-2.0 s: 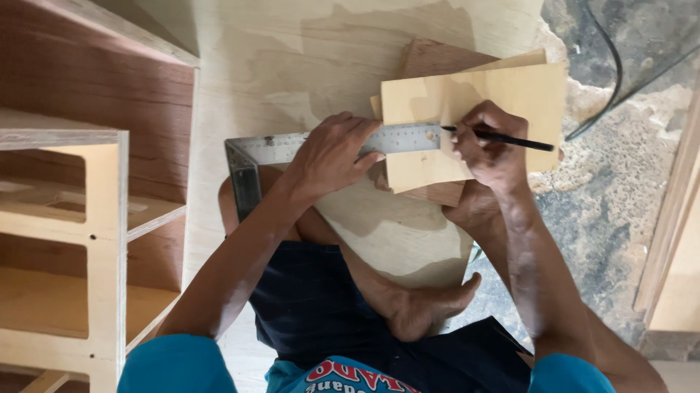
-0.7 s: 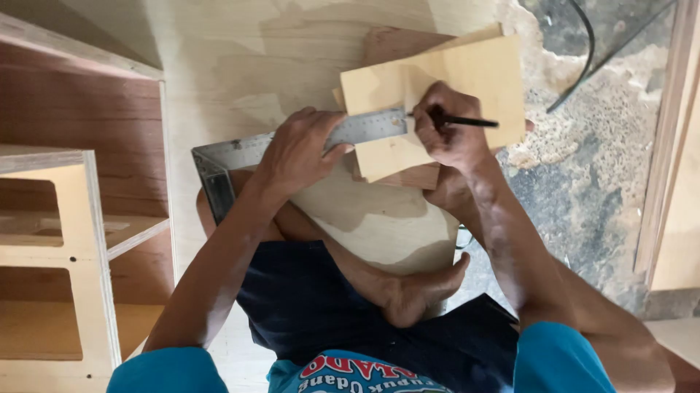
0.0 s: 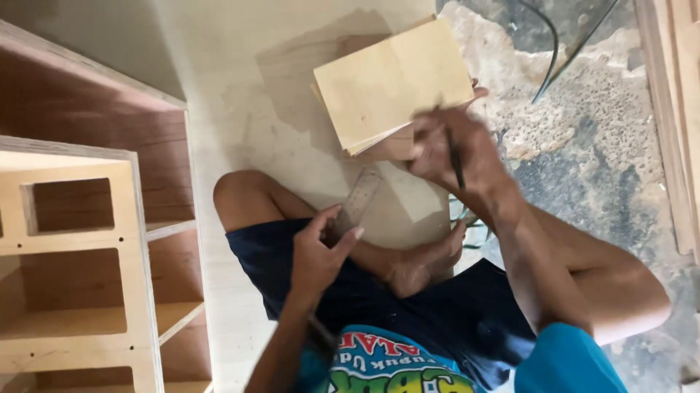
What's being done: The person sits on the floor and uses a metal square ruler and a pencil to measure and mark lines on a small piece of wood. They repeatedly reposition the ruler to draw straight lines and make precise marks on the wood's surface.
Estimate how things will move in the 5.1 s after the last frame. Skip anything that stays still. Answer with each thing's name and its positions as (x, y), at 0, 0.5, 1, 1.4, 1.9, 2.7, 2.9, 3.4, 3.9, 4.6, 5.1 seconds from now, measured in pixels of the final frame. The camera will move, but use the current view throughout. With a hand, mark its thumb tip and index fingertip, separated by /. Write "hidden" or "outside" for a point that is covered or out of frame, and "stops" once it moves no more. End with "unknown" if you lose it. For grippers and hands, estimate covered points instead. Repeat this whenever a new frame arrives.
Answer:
metal try square with black handle: (334, 240) (366, 259) (327, 277) (291, 227) (303, 120) (339, 93) (335, 93) (373, 71) (369, 83) (367, 91) (366, 96)
black pencil: (452, 151) (453, 210) (404, 107) (402, 129) (409, 126) (427, 120) (417, 115) (403, 151) (388, 162) (385, 167) (384, 170)
small pale plywood rectangle: (394, 85) (394, 85) (392, 98) (402, 119) (384, 125) (360, 105) (363, 108) (356, 108) (350, 104) (355, 109) (355, 109)
left hand: (359, 230)/(340, 206) (385, 259)/(378, 230) (340, 291)/(322, 251) (305, 232)/(283, 200) (314, 108)/(320, 105) (330, 131)/(299, 101) (348, 142)/(301, 109) (344, 90)/(345, 60) (362, 75)/(351, 46) (362, 73)/(345, 44) (362, 80)/(348, 46)
right hand: (405, 167)/(412, 117) (448, 159)/(444, 168) (406, 154)/(373, 62) (366, 140)/(411, 84) (392, 115)/(418, 106) (399, 104)/(414, 94) (389, 103)/(395, 80) (377, 140)/(405, 95) (358, 160)/(382, 118) (356, 164)/(377, 126) (358, 164)/(380, 128)

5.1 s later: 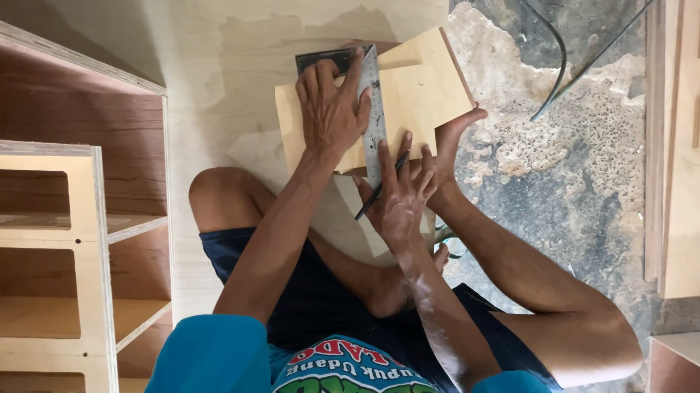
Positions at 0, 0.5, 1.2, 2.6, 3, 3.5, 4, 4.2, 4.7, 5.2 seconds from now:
black pencil: (382, 186) (385, 185) (380, 194) (382, 175) (381, 180) (384, 183) (384, 182) (383, 182) (482, 181) (493, 196)
left hand: (368, 89)/(356, 52) (373, 96)/(363, 62) (379, 96)/(362, 57) (349, 190)/(378, 103) (358, 175)/(381, 110) (354, 172)/(382, 110) (357, 172)/(380, 110) (357, 171)/(381, 109) (348, 171)/(377, 109) (347, 177)/(373, 117)
right hand: (356, 177)/(382, 142) (351, 185)/(380, 147) (361, 187)/(380, 149) (369, 157)/(377, 132) (363, 167)/(373, 138) (363, 167)/(377, 143) (366, 165)/(376, 145) (367, 166)/(375, 147) (476, 156)/(453, 162) (467, 167)/(467, 155)

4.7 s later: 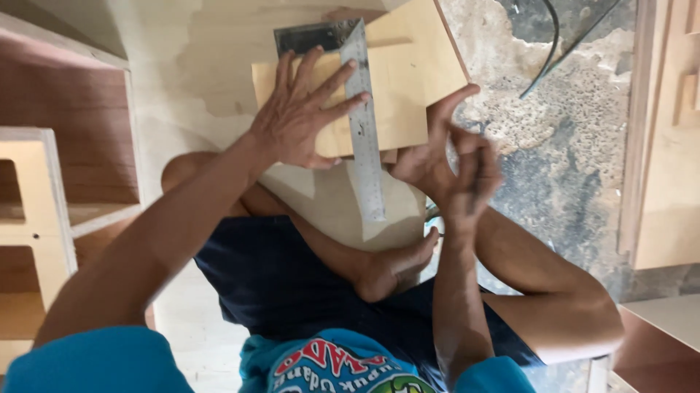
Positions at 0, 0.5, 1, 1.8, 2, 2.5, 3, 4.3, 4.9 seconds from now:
metal try square with black handle: (358, 87) (356, 100) (355, 97) (360, 110) (359, 109) (361, 110) (366, 103) (364, 110) (366, 114)
black pencil: (477, 175) (485, 189) (414, 107) (428, 120) (435, 127) (438, 121) (429, 128) (427, 136) (421, 111)
left hand: (334, 161)/(365, 94) (333, 166)/(361, 102) (328, 166)/(362, 101) (346, 176)/(361, 104) (335, 162)/(360, 98) (341, 176)/(365, 116) (349, 171)/(373, 118) (343, 192)/(373, 121) (343, 187)/(373, 120)
right hand: (471, 149)/(447, 154) (459, 159)/(460, 145) (387, 99)/(395, 97) (405, 111)/(409, 107) (415, 120)/(418, 118) (416, 113)/(417, 108) (402, 117)/(406, 113) (394, 128)/(396, 133) (393, 99)/(396, 107)

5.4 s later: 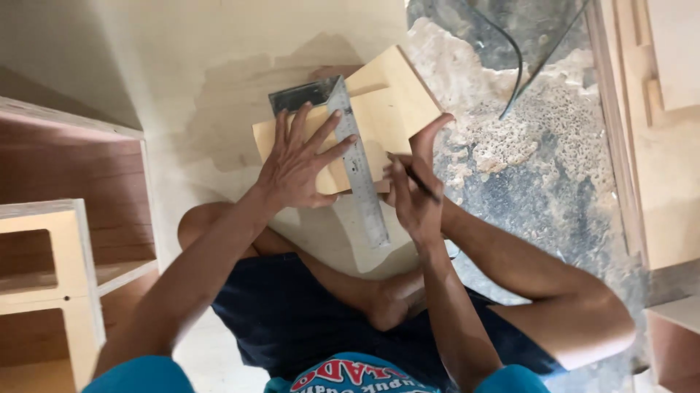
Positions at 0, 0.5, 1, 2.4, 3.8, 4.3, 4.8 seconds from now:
metal try square with black handle: (348, 136) (349, 139) (293, 207) (491, 184) (388, 147) (392, 136) (387, 133)
black pencil: (415, 178) (387, 205) (357, 278) (479, 283) (407, 218) (399, 214) (404, 209)
small pale plywood rectangle: (332, 144) (342, 148) (344, 133) stops
left hand: (335, 195)/(353, 139) (354, 197)/(358, 137) (282, 240)/(218, 224) (387, 219)/(386, 220) (370, 185)/(395, 159) (356, 184)/(390, 155) (356, 181)/(384, 154)
right hand: (395, 158)/(390, 152) (369, 200)/(386, 175) (340, 278)/(348, 248) (454, 261)/(482, 247) (379, 210)/(398, 188) (374, 208)/(383, 190) (377, 203)/(386, 185)

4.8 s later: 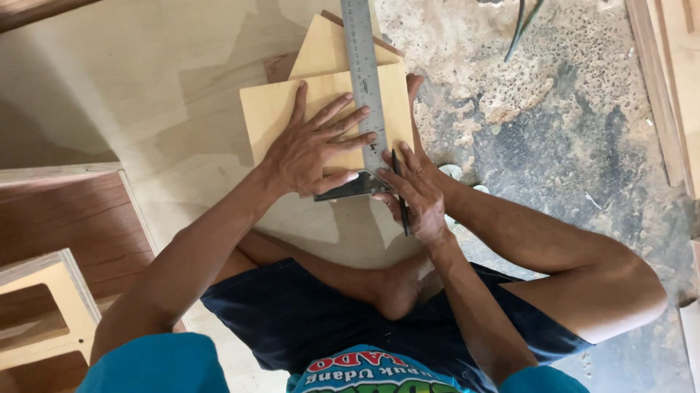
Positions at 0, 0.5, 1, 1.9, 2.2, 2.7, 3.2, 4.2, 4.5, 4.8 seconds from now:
metal try square with black handle: (369, 115) (368, 114) (367, 116) (365, 119) (367, 118) (361, 117) (363, 116) (268, 152) (289, 183) (268, 170)
black pencil: (400, 192) (400, 193) (432, 161) (406, 146) (414, 136) (413, 86) (448, 104) (435, 65) (375, 71) (429, 143)
small pale plywood rectangle: (328, 122) (328, 122) (328, 122) (328, 122) (328, 122) (328, 122) (328, 122) (350, 107) (344, 109) (340, 104)
second pale plywood rectangle: (335, 87) (335, 87) (335, 87) (335, 87) (335, 87) (335, 87) (335, 87) (344, 118) (352, 124) (342, 126)
left hand: (349, 171)/(373, 137) (348, 171)/(373, 136) (343, 172)/(371, 135) (347, 174)/(368, 135) (344, 173)/(368, 133) (340, 174)/(366, 133) (366, 191)/(374, 133) (278, 180)/(270, 165) (297, 225)/(283, 201) (314, 219)/(300, 199)
right hand: (372, 192)/(376, 171) (374, 191)/(376, 171) (421, 147)/(411, 143) (386, 141)/(391, 152) (399, 136)/(398, 141) (390, 82)/(392, 89) (432, 90)/(420, 79) (413, 53)/(421, 36) (348, 66)/(356, 39) (408, 135)/(411, 123)

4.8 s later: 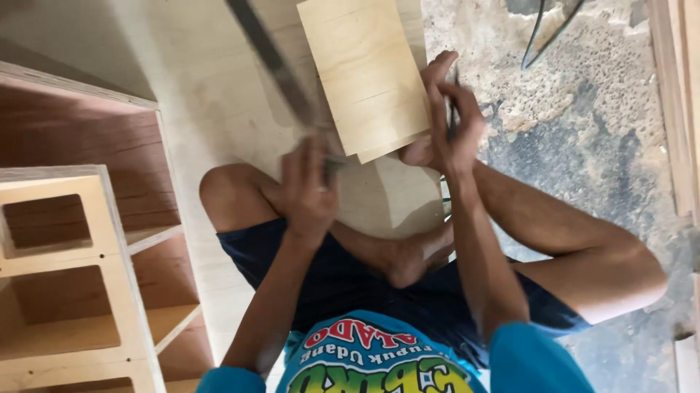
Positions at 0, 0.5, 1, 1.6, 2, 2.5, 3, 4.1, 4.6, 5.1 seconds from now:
metal try square with black handle: (297, 104) (386, 83) (386, 80) (382, 86) (384, 85) (382, 85) (384, 85) (381, 92) (387, 94) (372, 102)
black pencil: (453, 104) (421, 137) (413, 130) (411, 132) (411, 133) (411, 130) (411, 129) (410, 38) (414, 28) (386, 31)
left hand: (332, 161)/(324, 136) (397, 163)/(398, 123) (387, 140)/(394, 79) (378, 143)/(394, 84) (380, 143)/(394, 84) (380, 143)/(393, 85) (380, 140)/(393, 83) (379, 145)/(390, 86) (372, 146)/(389, 88) (369, 149)/(384, 94)
right hand: (434, 93)/(438, 82) (400, 136)/(403, 118) (387, 133)/(391, 112) (382, 137)/(390, 112) (382, 139)/(388, 112) (383, 137)/(389, 112) (384, 136)/(390, 112) (403, 33)/(413, 11) (388, 40)/(393, 25) (372, 30)/(375, 34)

